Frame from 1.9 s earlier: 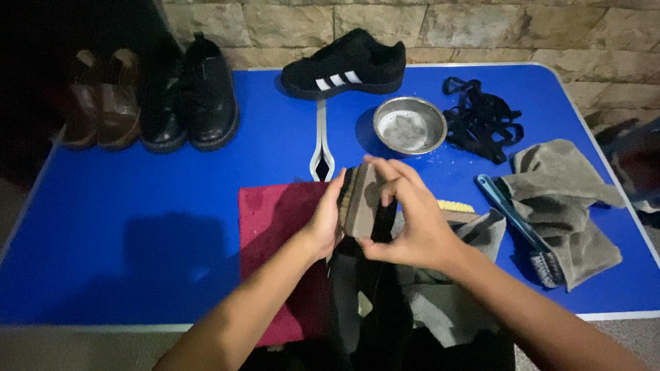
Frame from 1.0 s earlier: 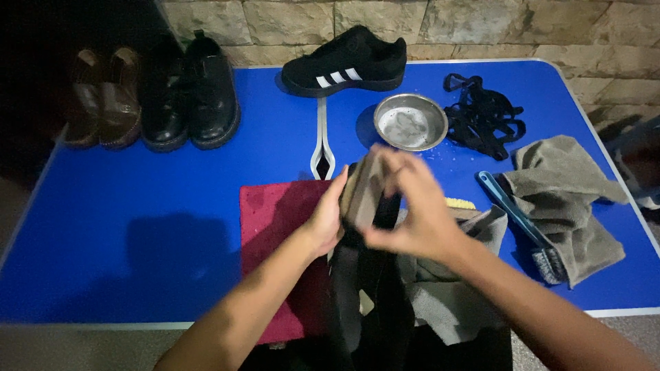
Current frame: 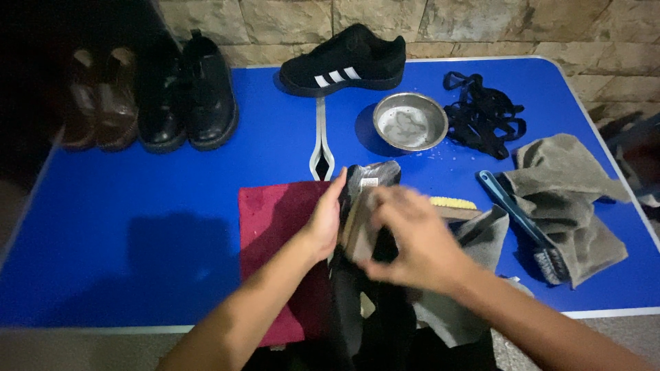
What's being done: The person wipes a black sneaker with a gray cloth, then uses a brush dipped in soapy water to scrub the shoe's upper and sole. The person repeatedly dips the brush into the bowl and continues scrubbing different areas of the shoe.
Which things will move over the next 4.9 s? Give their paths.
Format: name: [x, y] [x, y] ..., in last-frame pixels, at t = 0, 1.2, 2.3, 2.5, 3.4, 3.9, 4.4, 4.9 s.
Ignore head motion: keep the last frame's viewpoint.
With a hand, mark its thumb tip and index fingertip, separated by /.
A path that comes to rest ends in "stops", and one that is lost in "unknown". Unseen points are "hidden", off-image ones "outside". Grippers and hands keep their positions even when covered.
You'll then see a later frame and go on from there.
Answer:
wooden scrub brush: [361, 225] [374, 229] [410, 177] [403, 189] [375, 188] [383, 170] [396, 178] [436, 132]
left hand: [350, 167]/[378, 178] [363, 177]/[373, 176] [320, 173]/[357, 177] [328, 167]/[364, 171] [355, 176]/[379, 186] [359, 177]/[378, 181] [377, 190]/[392, 184] [369, 185]/[387, 185]
right hand: [368, 256]/[383, 219] [376, 265]/[390, 227] [408, 213]/[443, 182] [394, 224]/[435, 183] [366, 234]/[386, 191] [376, 225]/[397, 178] [395, 195]/[426, 158] [427, 154]/[460, 130]

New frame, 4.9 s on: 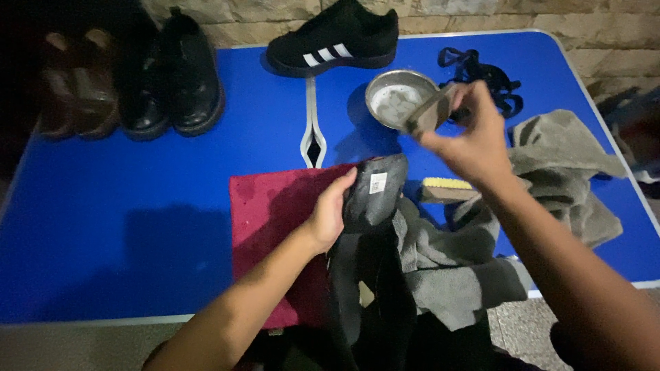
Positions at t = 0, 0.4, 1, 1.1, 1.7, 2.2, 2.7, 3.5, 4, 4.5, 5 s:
wooden scrub brush: [432, 111] [405, 100] [443, 25] [435, 46] [391, 163] [357, 227] [356, 222] [385, 215] [375, 177] [372, 171] [364, 190]
left hand: [362, 169]/[381, 169] [347, 172]/[379, 173] [344, 169]/[374, 173] [345, 171]/[376, 172] [343, 166]/[368, 173] [344, 160]/[375, 170] [344, 159]/[375, 175] [344, 158]/[374, 170] [348, 161]/[375, 172] [351, 164]/[376, 171] [350, 164]/[375, 176]
right hand: [422, 135]/[457, 109] [387, 105]/[420, 75] [415, 47]/[459, 9] [403, 86]/[437, 56] [395, 213]/[414, 132] [372, 253]/[374, 221] [375, 254]/[375, 213] [391, 253]/[392, 203] [376, 223]/[395, 186] [364, 221]/[387, 193] [355, 234]/[374, 206]

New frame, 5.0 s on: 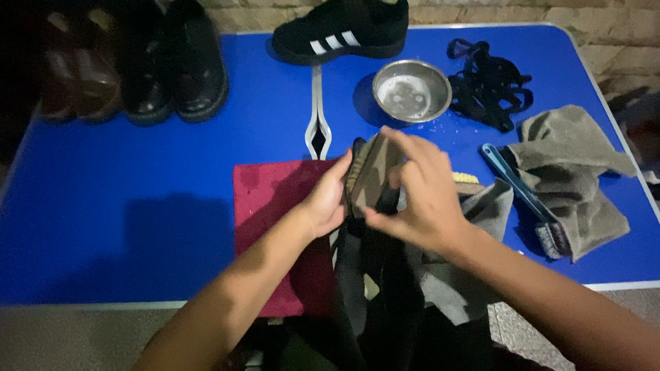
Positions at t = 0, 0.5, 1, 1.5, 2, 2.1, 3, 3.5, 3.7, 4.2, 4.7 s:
wooden scrub brush: [371, 175] [373, 190] [386, 197] [383, 215] [372, 214] [371, 218] [377, 220] [382, 189] [388, 172] [397, 160] [411, 140]
left hand: [356, 149]/[382, 163] [357, 151]/[384, 163] [354, 139]/[386, 149] [347, 142]/[377, 152] [342, 141]/[379, 160] [344, 142]/[381, 161] [343, 141]/[378, 157] [350, 144]/[382, 153] [348, 145]/[380, 152] [347, 149]/[383, 159] [369, 157]/[393, 158]
right hand: [361, 220]/[382, 192] [364, 237]/[388, 197] [380, 242]/[396, 195] [382, 255]/[393, 210] [380, 250]/[378, 205] [383, 246]/[380, 200] [383, 262]/[383, 211] [392, 237]/[400, 195] [392, 223]/[407, 183] [379, 202]/[419, 164] [391, 176]/[442, 131]

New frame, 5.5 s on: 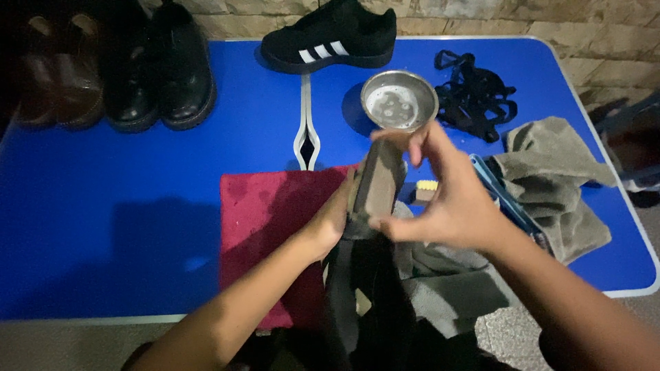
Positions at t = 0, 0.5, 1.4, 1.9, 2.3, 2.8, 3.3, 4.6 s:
wooden scrub brush: [376, 181] [387, 161] [360, 194] [361, 217] [373, 185] [364, 187] [386, 177] [406, 182]
left hand: [353, 175]/[380, 168] [359, 169]/[387, 170] [344, 166]/[377, 182] [347, 168]/[381, 183] [348, 162]/[372, 187] [347, 165]/[369, 189] [369, 174]/[382, 166] [350, 171]/[372, 172]
right hand: [381, 210]/[401, 138] [382, 206]/[422, 159] [359, 225]/[382, 198] [361, 247]/[384, 220] [362, 230]/[393, 207] [363, 225]/[386, 198] [379, 215]/[422, 165] [399, 216]/[440, 183]

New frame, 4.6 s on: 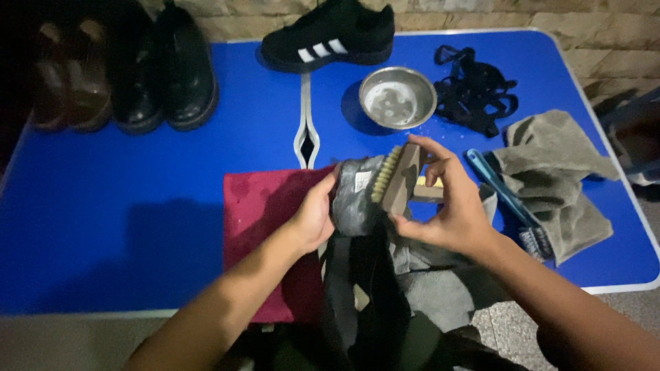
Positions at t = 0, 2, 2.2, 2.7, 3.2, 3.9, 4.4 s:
wooden scrub brush: [396, 179] [382, 205] [392, 180] [391, 187] [436, 121] [400, 83] [404, 69]
left hand: [344, 170]/[366, 170] [337, 165]/[362, 169] [337, 165]/[362, 170] [335, 165]/[360, 170] [337, 166]/[361, 173] [335, 166]/[360, 173] [331, 166]/[364, 173]
right hand: [389, 212]/[429, 179] [381, 238]/[404, 193] [384, 220]/[415, 181] [384, 229]/[415, 194] [412, 154]/[461, 112] [376, 99]/[408, 67] [382, 75]/[418, 54]

